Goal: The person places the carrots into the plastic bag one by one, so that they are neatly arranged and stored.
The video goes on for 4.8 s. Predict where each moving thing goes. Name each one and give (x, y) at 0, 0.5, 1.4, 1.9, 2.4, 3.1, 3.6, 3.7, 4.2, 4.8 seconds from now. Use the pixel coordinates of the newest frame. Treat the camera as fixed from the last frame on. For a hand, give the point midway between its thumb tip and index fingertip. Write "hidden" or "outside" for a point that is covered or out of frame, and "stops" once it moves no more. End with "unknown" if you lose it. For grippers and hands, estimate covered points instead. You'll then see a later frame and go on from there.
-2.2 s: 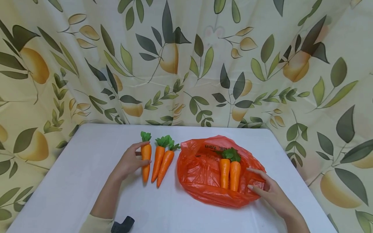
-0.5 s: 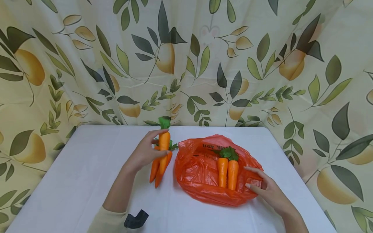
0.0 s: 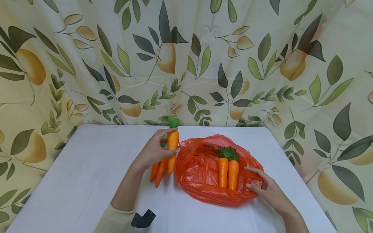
orange toy carrot with green leaves: (173, 146) (181, 146) (201, 150) (208, 154) (213, 160) (217, 165) (217, 163) (217, 162) (216, 159) (216, 163)
left hand: (184, 140) (192, 140) (213, 145) (221, 149) (225, 156) (229, 161) (228, 159) (229, 157) (227, 153) (227, 159)

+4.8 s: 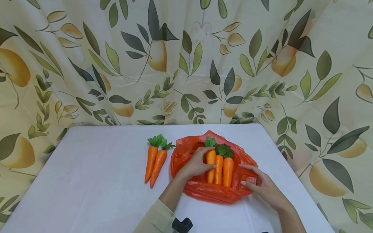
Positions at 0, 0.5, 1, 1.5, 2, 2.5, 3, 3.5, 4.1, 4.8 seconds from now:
left hand: (222, 156) (219, 160) (218, 160) (218, 162) (219, 161) (218, 157) (219, 154) (218, 153) (210, 153) (182, 149)

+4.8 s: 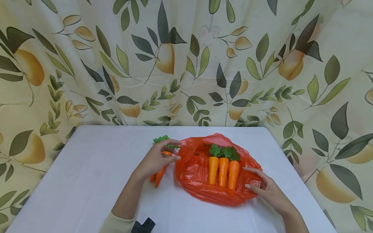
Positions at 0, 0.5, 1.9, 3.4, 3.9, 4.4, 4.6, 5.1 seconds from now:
orange toy carrot with green leaves: (153, 177) (153, 177) (155, 158) (151, 152) (154, 147) (157, 145) (159, 144) (164, 143)
left hand: (187, 150) (169, 149) (166, 153) (162, 144) (164, 141) (167, 138) (168, 137) (172, 136)

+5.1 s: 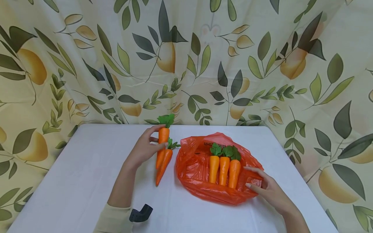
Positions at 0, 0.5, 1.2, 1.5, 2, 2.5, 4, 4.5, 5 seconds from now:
orange toy carrot with green leaves: (163, 141) (167, 139) (178, 141) (183, 141) (196, 144) (205, 146) (213, 155) (208, 158) (205, 160)
left hand: (173, 135) (178, 134) (189, 135) (194, 135) (207, 138) (216, 141) (223, 149) (218, 153) (215, 155)

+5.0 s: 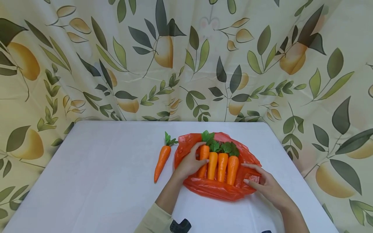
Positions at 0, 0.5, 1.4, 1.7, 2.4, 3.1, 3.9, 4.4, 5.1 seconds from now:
left hand: (214, 151) (213, 152) (212, 153) (213, 155) (213, 155) (215, 153) (219, 152) (213, 149) (184, 143)

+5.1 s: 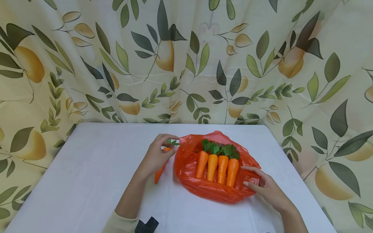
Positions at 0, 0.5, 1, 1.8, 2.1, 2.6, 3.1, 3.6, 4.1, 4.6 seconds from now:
orange toy carrot with green leaves: (161, 167) (161, 167) (161, 167) (161, 160) (159, 160) (158, 158) (155, 152) (158, 146) (162, 142) (169, 139)
left hand: (185, 144) (171, 146) (168, 151) (174, 157) (172, 156) (171, 154) (168, 148) (171, 141) (174, 138) (182, 135)

